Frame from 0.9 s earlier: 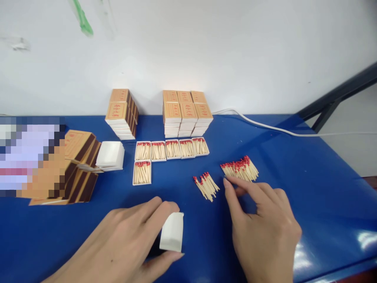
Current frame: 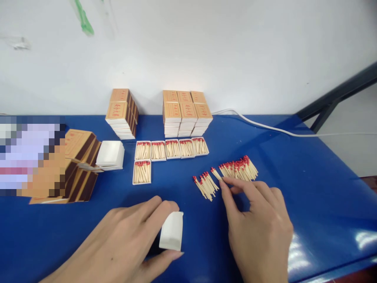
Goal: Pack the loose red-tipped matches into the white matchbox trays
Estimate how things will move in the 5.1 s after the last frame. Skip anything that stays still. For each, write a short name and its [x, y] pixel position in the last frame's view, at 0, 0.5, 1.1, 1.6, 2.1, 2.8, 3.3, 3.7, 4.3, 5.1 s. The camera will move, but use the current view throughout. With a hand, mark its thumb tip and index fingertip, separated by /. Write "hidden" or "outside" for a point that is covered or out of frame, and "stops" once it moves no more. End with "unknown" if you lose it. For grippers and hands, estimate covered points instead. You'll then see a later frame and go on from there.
right hand: [224, 181]/[224, 182] [222, 183]/[221, 182] [228, 182]/[227, 177] [225, 184]/[220, 184] [230, 178]/[230, 174] [224, 180]/[223, 185] [233, 180]/[231, 178] [227, 181]/[223, 183] [231, 180]/[231, 175] [227, 179]/[224, 183]

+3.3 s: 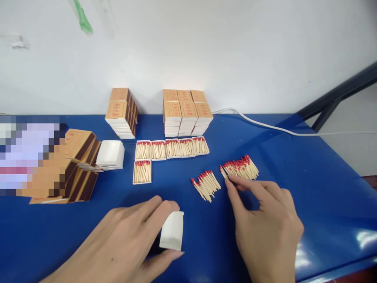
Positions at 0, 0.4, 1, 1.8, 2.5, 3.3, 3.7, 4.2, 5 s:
right hand: [233, 180]/[232, 178] [227, 181]/[224, 183] [232, 180]/[232, 175] [228, 179]/[225, 182] [226, 179]/[223, 182] [227, 179]/[225, 182] [226, 180]/[225, 185] [232, 180]/[231, 176] [230, 180]/[227, 176]

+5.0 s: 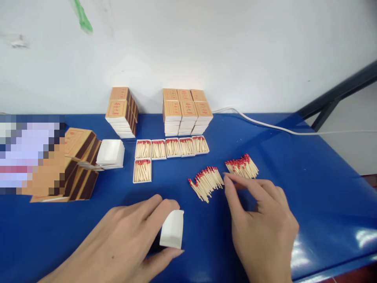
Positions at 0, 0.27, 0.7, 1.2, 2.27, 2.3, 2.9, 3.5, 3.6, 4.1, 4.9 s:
bunch of red-tipped matches: [206, 183] [206, 183] [206, 183] [206, 183] [199, 182] [200, 182] [200, 184] [202, 185] [202, 185] [188, 227] [182, 229]
left hand: [167, 242]/[177, 215] [168, 242]/[178, 215] [167, 243]/[177, 215] [168, 243]/[178, 217] [166, 240]/[175, 218] [167, 240]/[176, 218] [168, 247]/[164, 205] [166, 250]/[179, 205] [164, 249]/[187, 209] [169, 238]/[166, 224] [171, 230]/[180, 219]
right hand: [230, 179]/[227, 175] [239, 179]/[239, 176] [236, 180]/[236, 183] [227, 181]/[226, 183] [197, 182]/[210, 184] [198, 182]/[209, 185] [199, 184]/[209, 194] [205, 187]/[210, 196] [205, 188]/[210, 195] [195, 230]/[202, 234] [203, 225]/[185, 226]

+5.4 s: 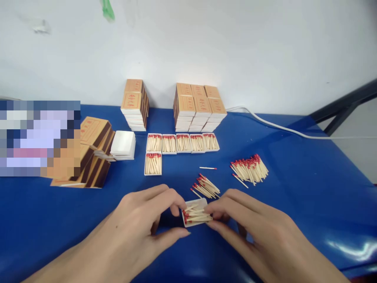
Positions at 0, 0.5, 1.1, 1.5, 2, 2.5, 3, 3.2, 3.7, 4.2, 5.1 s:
white matchbox tray: [196, 212] [192, 214] [192, 217] [199, 222] [194, 213] [195, 213] [196, 214] [194, 215] [188, 218] [192, 208] [191, 210]
bunch of red-tipped matches: [197, 213] [191, 214] [191, 216] [197, 221] [191, 214] [192, 213] [192, 213] [191, 214] [186, 217] [189, 207] hidden
bunch of red-tipped matches: [207, 186] [207, 186] [207, 186] [207, 186] [207, 186] [207, 186] [207, 186] [207, 186] [206, 191] [220, 184] [189, 208]
single red-tipped match: [208, 167] [208, 167] [208, 167] [208, 167] [206, 169] [223, 179] [218, 184] [218, 184] hidden hidden hidden
left hand: [181, 225]/[184, 216] [178, 220]/[190, 210] [179, 217]/[191, 210] [179, 217]/[196, 208] [177, 214]/[188, 208] [180, 217]/[188, 209] [181, 219]/[186, 209] [179, 219]/[185, 211] [172, 222]/[175, 217] [177, 213]/[187, 198] [180, 215]/[183, 203]
right hand: [214, 215]/[203, 219] [204, 211]/[195, 217] [203, 214]/[195, 210] [220, 183]/[217, 180] [214, 168]/[213, 171] [230, 174]/[227, 182] [212, 173]/[209, 172] [204, 186]/[220, 186] [205, 192]/[202, 198] [220, 186]/[218, 187] [204, 212]/[191, 218]

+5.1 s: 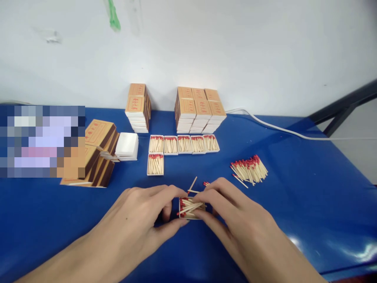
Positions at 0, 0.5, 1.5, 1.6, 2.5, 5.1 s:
left hand: [182, 214]/[184, 202] [186, 215]/[190, 200] [186, 212]/[197, 214] [188, 214]/[193, 210] [188, 214]/[191, 204] [187, 214]/[191, 205]
right hand: [205, 211]/[192, 216] [205, 208]/[200, 212] [197, 205]/[194, 201] [200, 201]/[197, 199] [198, 206]/[198, 209] [201, 192]/[203, 205]

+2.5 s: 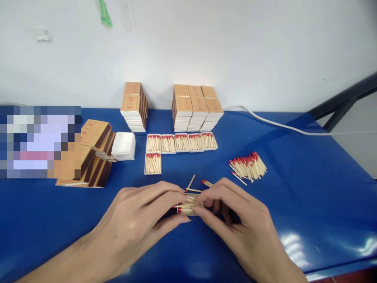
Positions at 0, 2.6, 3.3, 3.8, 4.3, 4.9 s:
white matchbox tray: [190, 205] [189, 204] [190, 204] [192, 216] [192, 212] [191, 211]
bunch of red-tipped matches: [188, 204] [189, 204] [190, 204] [192, 216] [192, 212] [189, 211]
small cluster of red-tipped matches: [207, 184] [207, 184] [207, 184] [210, 186] [199, 207] [191, 214]
left hand: [185, 212]/[188, 202] [184, 212]/[188, 203] [183, 211]/[190, 204] [185, 220]/[189, 215] [187, 218]/[187, 202] [185, 218]/[181, 214]
right hand: [195, 204]/[195, 208] [198, 190]/[200, 203] [198, 194]/[199, 196] [211, 183]/[212, 181] [205, 205]/[204, 211] [204, 215]/[191, 221]

